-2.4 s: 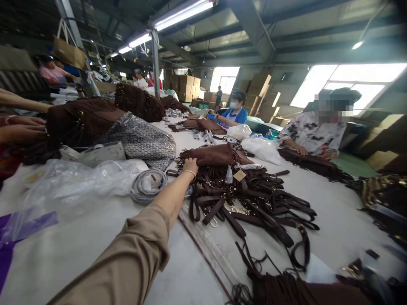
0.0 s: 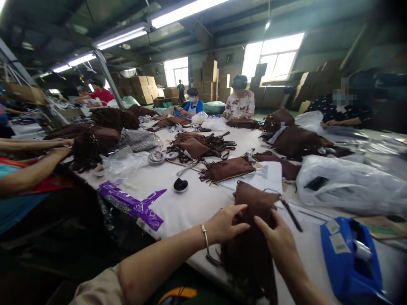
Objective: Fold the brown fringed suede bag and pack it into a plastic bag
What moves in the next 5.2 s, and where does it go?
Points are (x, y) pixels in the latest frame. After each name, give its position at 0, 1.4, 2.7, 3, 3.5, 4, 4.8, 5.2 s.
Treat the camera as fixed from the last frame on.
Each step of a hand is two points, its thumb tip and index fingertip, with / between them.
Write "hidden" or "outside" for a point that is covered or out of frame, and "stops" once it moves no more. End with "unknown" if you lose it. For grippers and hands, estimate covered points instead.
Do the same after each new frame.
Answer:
left hand: (250, 230)/(248, 207) (188, 234)/(188, 224) (197, 223)/(193, 218) (187, 232)/(184, 240) (230, 230)/(226, 231) (200, 226)/(202, 222) (230, 225)/(230, 225) (237, 247)/(235, 248)

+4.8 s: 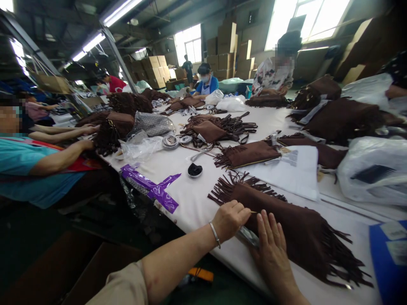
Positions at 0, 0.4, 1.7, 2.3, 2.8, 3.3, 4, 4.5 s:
brown fringed suede bag: (285, 225) (282, 225) (273, 229) (271, 229) (275, 230) (279, 228) (281, 237) (259, 209)
left hand: (250, 217)/(249, 216) (257, 240)/(254, 240) (229, 194)/(233, 189) (279, 262)/(289, 235) (291, 273)/(307, 249) (306, 270)/(324, 271) outside (229, 187)/(226, 190)
right hand: (256, 239)/(260, 219) (255, 240)/(253, 219) (266, 259)/(252, 240) (295, 281)/(288, 255) (296, 244)/(298, 223) outside/(318, 293) (325, 244)/(312, 227) (395, 277)/(367, 258)

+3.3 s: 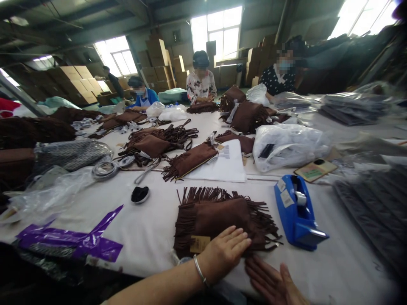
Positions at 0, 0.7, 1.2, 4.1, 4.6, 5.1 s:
brown fringed suede bag: (219, 224) (221, 232) (201, 214) stops
left hand: (240, 251)/(251, 244) (247, 285)/(256, 278) (171, 204)/(172, 206) (187, 180)/(188, 177) (208, 161)/(207, 160) (202, 154)/(203, 157)
right hand: (283, 264)/(254, 264) (245, 222)/(240, 210) (282, 223)/(272, 216) unknown

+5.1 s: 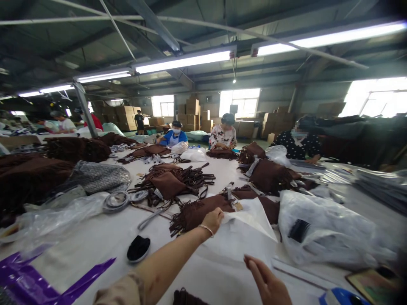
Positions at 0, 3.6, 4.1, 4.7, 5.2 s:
brown fringed suede bag: (189, 299) outside outside outside outside
translucent plastic packing bag: (242, 237) outside outside outside outside
left hand: (222, 214)/(222, 216) outside outside outside outside

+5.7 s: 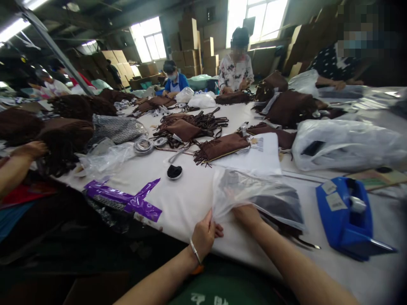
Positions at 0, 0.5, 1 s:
brown fringed suede bag: (262, 202) (252, 197) (252, 195)
left hand: (215, 219)/(212, 207) (229, 230)/(231, 236) (299, 244)/(296, 236)
right hand: (232, 201)/(225, 192) (267, 235)/(263, 219) (309, 223)/(302, 211)

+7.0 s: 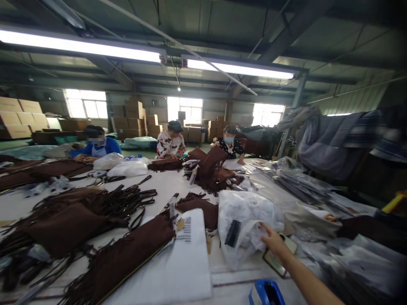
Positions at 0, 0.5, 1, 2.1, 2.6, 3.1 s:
small clear plastic sleeve: hidden (257, 234) outside outside outside outside
small clear plastic sleeve: hidden hidden outside (270, 304) hidden hidden
right hand: (262, 235)/(258, 225) (250, 224)/(253, 232) outside outside/(276, 295) (242, 222)/(244, 222) outside

